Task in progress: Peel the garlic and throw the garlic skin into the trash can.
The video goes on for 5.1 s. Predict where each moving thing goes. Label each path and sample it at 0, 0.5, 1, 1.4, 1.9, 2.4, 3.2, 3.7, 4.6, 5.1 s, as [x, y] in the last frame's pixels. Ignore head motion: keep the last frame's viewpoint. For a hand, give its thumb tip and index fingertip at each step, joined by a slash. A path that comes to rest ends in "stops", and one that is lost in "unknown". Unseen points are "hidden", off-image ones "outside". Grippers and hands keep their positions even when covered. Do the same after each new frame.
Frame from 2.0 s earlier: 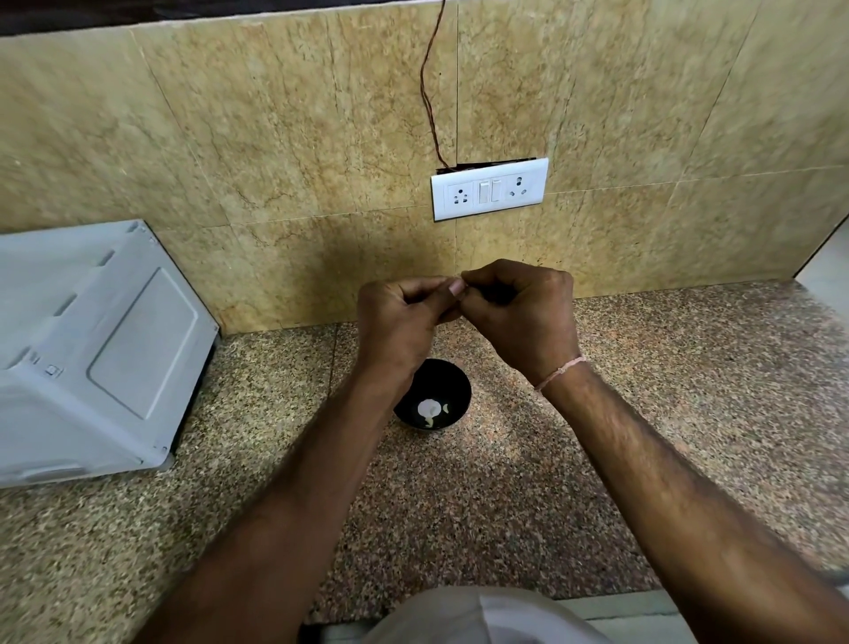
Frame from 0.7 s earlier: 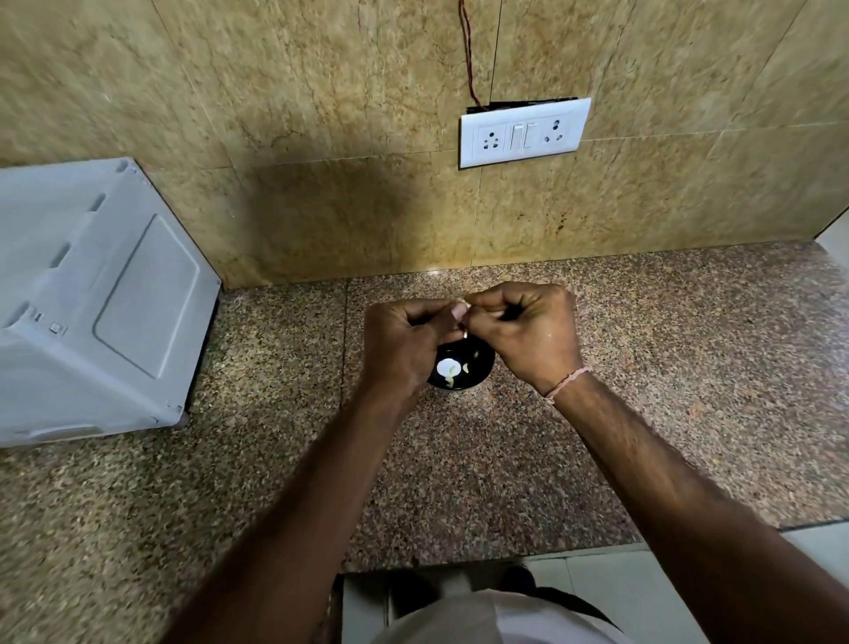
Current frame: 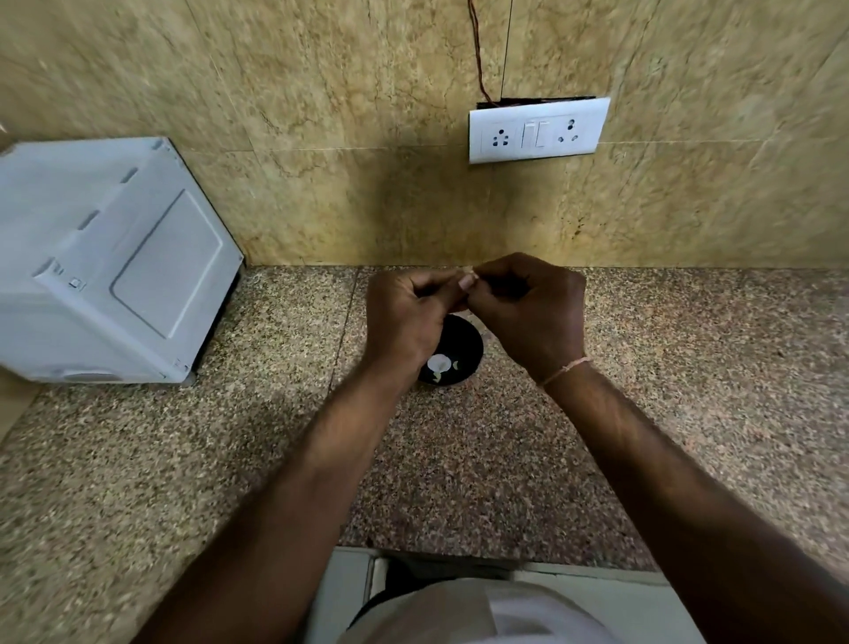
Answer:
small garlic clove: [471, 274] [470, 295] [435, 389] hidden hidden hidden hidden hidden hidden [447, 458]
left hand: [465, 284]/[462, 276] [458, 304]/[455, 299] [415, 399]/[410, 401] [410, 436]/[400, 439] [428, 464]/[423, 475] [444, 467]/[431, 479] [437, 467]/[443, 472] [439, 461]/[442, 466] [442, 470]/[438, 475] [442, 459]/[443, 463]
right hand: [477, 279]/[478, 273] [480, 295]/[486, 287] [447, 392]/[437, 388] [440, 447]/[436, 437] [456, 461]/[452, 453] [458, 458]/[455, 454] [458, 461]/[455, 457] [458, 460]/[455, 459] [447, 453]/[454, 457] [455, 458]/[455, 453]

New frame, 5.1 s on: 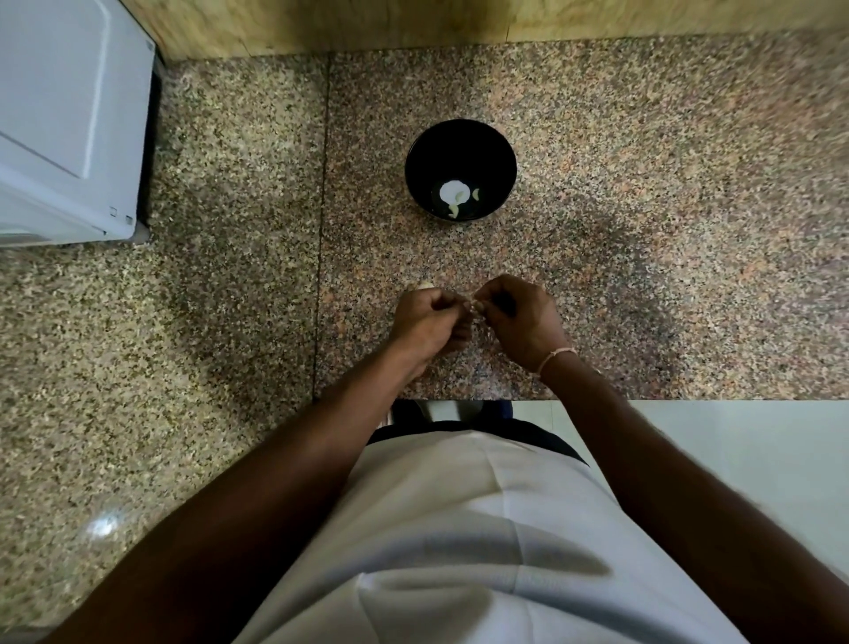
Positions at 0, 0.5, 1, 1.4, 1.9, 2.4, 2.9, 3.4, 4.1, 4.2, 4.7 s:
small garlic clove: [472, 304] [472, 286] [477, 285] [490, 285] [483, 289] [479, 289] [488, 287] [493, 289] [482, 294] stops
left hand: [466, 306]/[467, 310] [470, 288]/[475, 297] [465, 286]/[470, 297] [468, 298]/[467, 304] [473, 289]/[476, 294] [474, 291]/[475, 297] [470, 294]/[472, 301] [472, 307]/[466, 306] [479, 301]/[475, 297] stops
right hand: [481, 304]/[481, 298] [483, 291]/[478, 279] [487, 286]/[483, 276] [493, 291]/[494, 283] [494, 293]/[484, 281] [490, 291]/[481, 279] [495, 293]/[492, 282] [497, 297]/[495, 283] [495, 300]/[486, 284] stops

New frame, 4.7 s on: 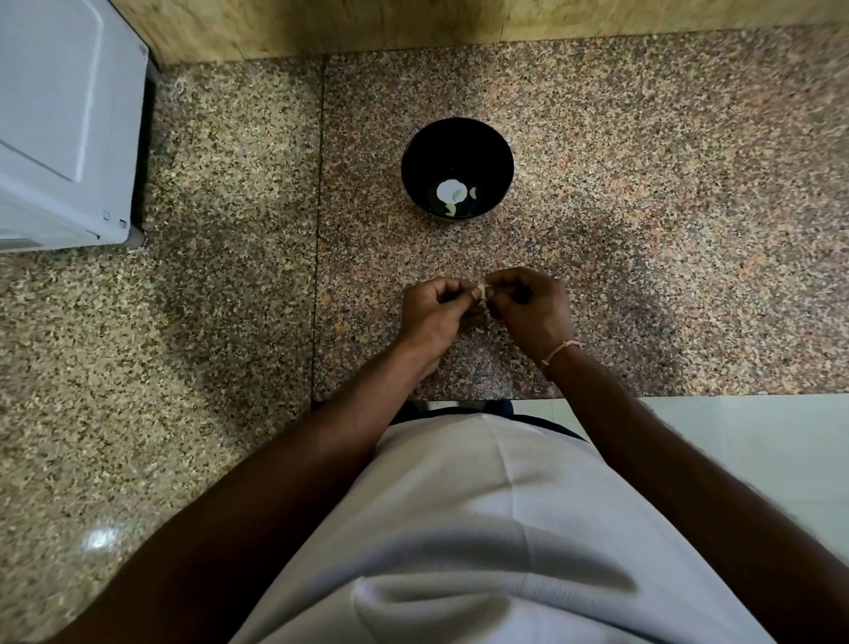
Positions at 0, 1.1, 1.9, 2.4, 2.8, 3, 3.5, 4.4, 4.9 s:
small garlic clove: [482, 288] [472, 282] [486, 271] [484, 266] stops
left hand: [476, 297]/[475, 295] [473, 292]/[475, 287] [472, 286]/[476, 280] [474, 282]/[476, 275] [472, 283]/[476, 275] [474, 288]/[476, 277] [471, 294]/[472, 279] [461, 300]/[462, 290] [460, 299]/[462, 294]
right hand: [491, 294]/[487, 284] [492, 290]/[487, 295] [495, 285]/[489, 291] [491, 278]/[487, 279] [490, 281]/[487, 278] [489, 282]/[487, 279] [492, 283]/[484, 288] [489, 299]/[489, 297] [479, 294]/[468, 278]

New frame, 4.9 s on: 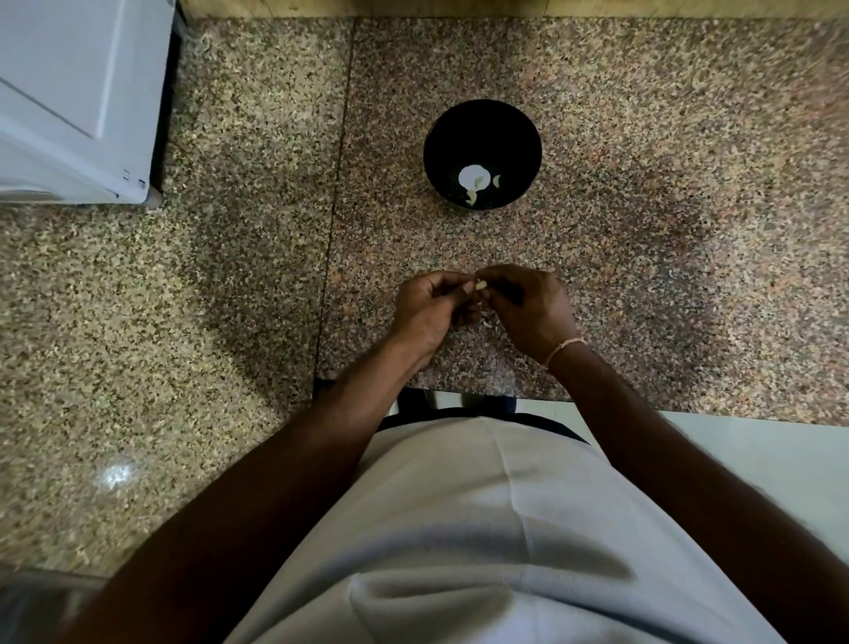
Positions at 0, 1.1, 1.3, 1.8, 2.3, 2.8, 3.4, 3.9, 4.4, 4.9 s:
small garlic clove: [480, 284] [498, 290] [487, 286] [469, 274] stops
left hand: [470, 293]/[472, 287] [487, 294]/[487, 290] [480, 290]/[481, 292] [442, 288]/[443, 298] [459, 316]/[464, 310] [446, 314]/[451, 307] [468, 329]/[478, 309] [443, 339]/[456, 324] [455, 328]/[464, 313] [461, 334]/[471, 311]
right hand: [489, 290]/[480, 272] [503, 290]/[504, 296] [494, 289]/[494, 285] [474, 272]/[474, 271] [507, 312]/[488, 297] [497, 308]/[483, 297] [528, 321]/[519, 316] [483, 361]/[506, 328] [504, 335]/[519, 307] [509, 321]/[507, 304]

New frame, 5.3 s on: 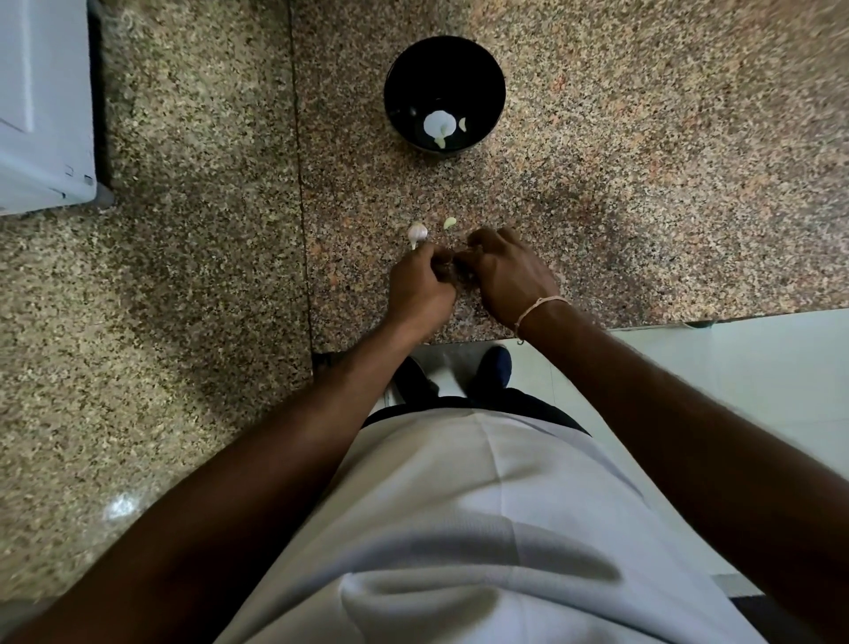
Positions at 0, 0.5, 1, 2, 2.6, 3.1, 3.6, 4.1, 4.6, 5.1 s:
papery garlic skin: [490, 258] [496, 260] [501, 262] [532, 264] [585, 287] [454, 522] outside outside hidden hidden
left hand: [445, 285]/[448, 261] [442, 287]/[446, 267] [466, 271]/[468, 260] [495, 296]/[489, 292] [459, 296]/[461, 302] [394, 488]/[399, 491] outside outside [448, 641]/[442, 643] outside
right hand: [474, 267]/[467, 261] [479, 267]/[479, 268] [506, 271]/[506, 260] [533, 272]/[536, 260] [530, 285]/[541, 273] [433, 447]/[424, 442] outside [444, 643]/outside [433, 621]/[431, 632] [431, 636]/outside

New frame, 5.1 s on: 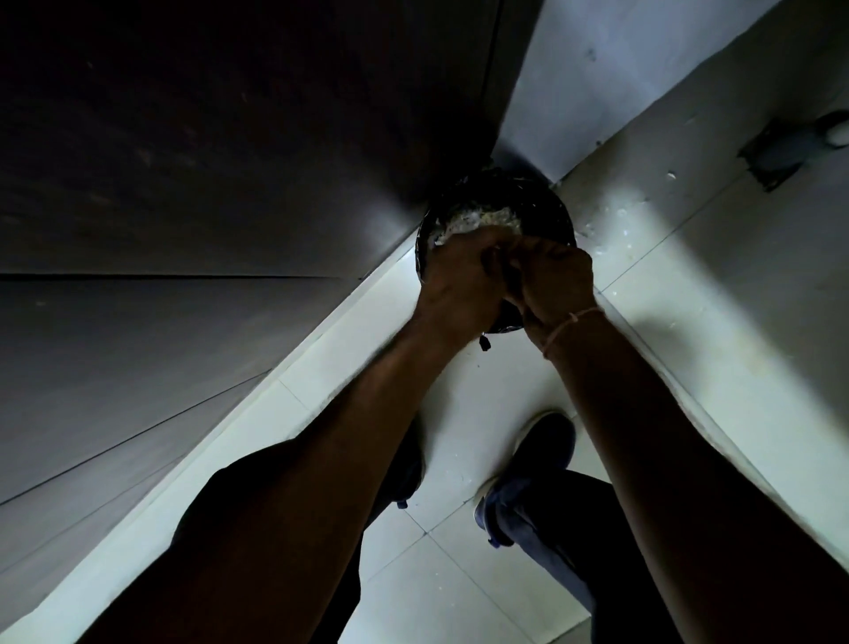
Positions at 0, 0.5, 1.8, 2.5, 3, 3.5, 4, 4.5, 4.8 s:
left hand: [486, 264]/[506, 235] [495, 271]/[508, 249] [490, 274]/[483, 249] [501, 256]/[501, 264] [495, 257]/[512, 258] [484, 274]/[503, 270] [467, 295]/[502, 264] [478, 293]/[504, 258] [480, 273]/[496, 247]
right hand: [507, 262]/[498, 248] [540, 263]/[523, 241] [530, 289]/[515, 237] [526, 257]/[517, 247] [515, 261]/[510, 241] [504, 273]/[503, 252] [528, 271]/[515, 258] [529, 270]/[520, 238] [529, 281]/[518, 236]

